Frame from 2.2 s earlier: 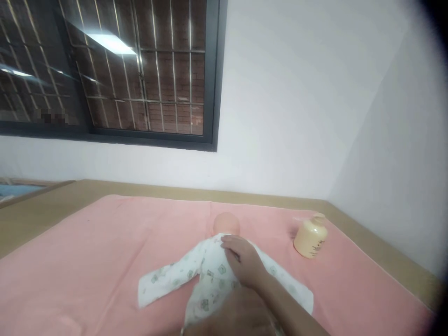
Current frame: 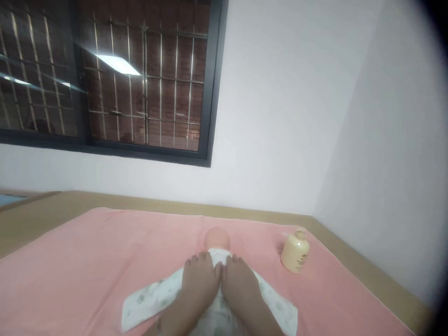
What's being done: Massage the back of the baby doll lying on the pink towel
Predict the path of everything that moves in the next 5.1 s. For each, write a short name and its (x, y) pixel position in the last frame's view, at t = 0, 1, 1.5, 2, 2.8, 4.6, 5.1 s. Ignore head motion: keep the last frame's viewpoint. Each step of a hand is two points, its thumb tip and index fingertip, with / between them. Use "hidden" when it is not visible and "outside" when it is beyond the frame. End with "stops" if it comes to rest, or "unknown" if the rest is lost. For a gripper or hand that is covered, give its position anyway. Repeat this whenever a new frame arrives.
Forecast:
baby doll in white patterned onesie: (217, 294) (220, 299) (218, 306) stops
right hand: (227, 269)/(224, 272) (226, 255)/(228, 265) (227, 260)/(229, 268) (228, 260)/(228, 273) (228, 255)/(229, 268) (231, 256)/(234, 273) (231, 254)/(233, 271)

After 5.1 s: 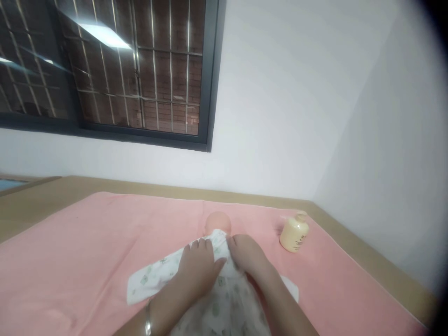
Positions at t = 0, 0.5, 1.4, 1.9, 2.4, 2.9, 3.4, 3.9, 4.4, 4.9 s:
left hand: (221, 256)/(211, 250) (221, 254)/(211, 242) (214, 236)/(208, 243) (212, 237)/(207, 245) (211, 237)/(206, 247) (210, 237)/(206, 247) (209, 237)/(207, 247) (206, 237)/(208, 247) (214, 252)/(213, 246) (214, 253)/(212, 252)
right hand: (230, 235)/(232, 250) (227, 237)/(229, 251) (223, 234)/(228, 242) (226, 234)/(229, 244) (230, 235)/(231, 248) (232, 236)/(233, 249) (234, 238)/(232, 247) (225, 250)/(224, 244) (227, 242)/(227, 248) (227, 248)/(227, 254)

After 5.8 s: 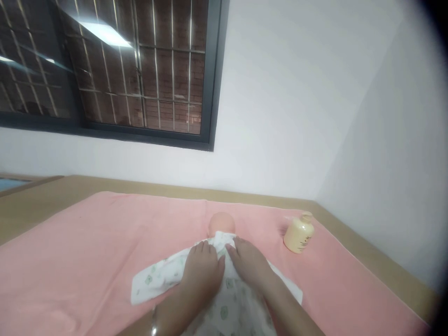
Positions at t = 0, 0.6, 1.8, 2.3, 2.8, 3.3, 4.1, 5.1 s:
left hand: (220, 255)/(213, 255) (218, 250)/(212, 251) (222, 254)/(215, 242) (223, 262)/(215, 244) (224, 264)/(217, 246) (224, 259)/(215, 241) (223, 264)/(217, 246) (218, 243)/(213, 248)
right hand: (231, 243)/(231, 248) (231, 253)/(231, 263) (231, 254)/(230, 262) (231, 244)/(232, 254) (232, 242)/(231, 249) (230, 245)/(230, 253) (229, 242)/(229, 244) (228, 240)/(232, 245)

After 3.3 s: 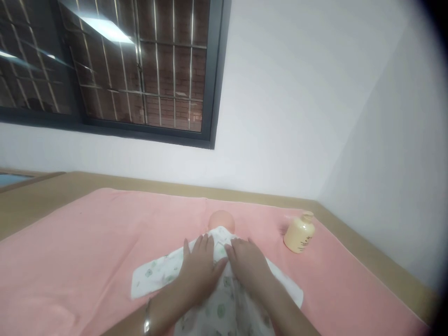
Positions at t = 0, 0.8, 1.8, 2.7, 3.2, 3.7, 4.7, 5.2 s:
left hand: (223, 257)/(214, 239) (222, 262)/(216, 244) (217, 241)/(212, 246) (215, 240)/(211, 245) (214, 240)/(211, 246) (214, 240)/(211, 244) (215, 253)/(211, 248) (218, 257)/(212, 240)
right hand: (229, 243)/(229, 251) (229, 241)/(229, 243) (227, 238)/(231, 244) (234, 236)/(234, 245) (234, 236)/(234, 245) (234, 236)/(233, 245) (230, 242)/(231, 248) (230, 241)/(230, 246)

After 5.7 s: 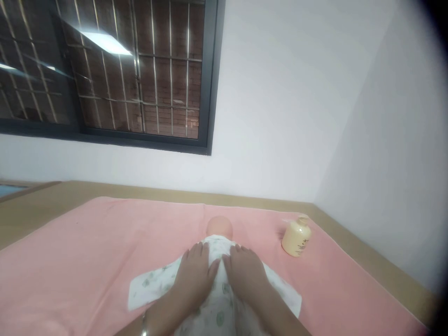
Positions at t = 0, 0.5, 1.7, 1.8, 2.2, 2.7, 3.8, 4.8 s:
left hand: (215, 259)/(210, 248) (219, 259)/(213, 244) (214, 258)/(212, 243) (214, 258)/(211, 243) (216, 261)/(212, 244) (218, 264)/(213, 247) (218, 264)/(214, 246) (220, 267)/(214, 247)
right hand: (229, 254)/(231, 260) (228, 258)/(229, 256) (225, 261)/(229, 245) stops

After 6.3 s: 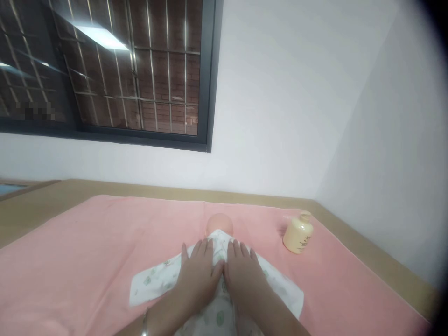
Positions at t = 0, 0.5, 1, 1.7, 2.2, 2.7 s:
left hand: (218, 260)/(213, 243) (213, 257)/(216, 249) (213, 260)/(216, 252) (216, 254)/(214, 242) (217, 249)/(215, 241) (217, 249)/(215, 244)
right hand: (229, 264)/(228, 243) (226, 261)/(229, 243) (225, 261)/(229, 243) (226, 255)/(228, 241) (225, 248)/(229, 247) (224, 247)/(229, 244)

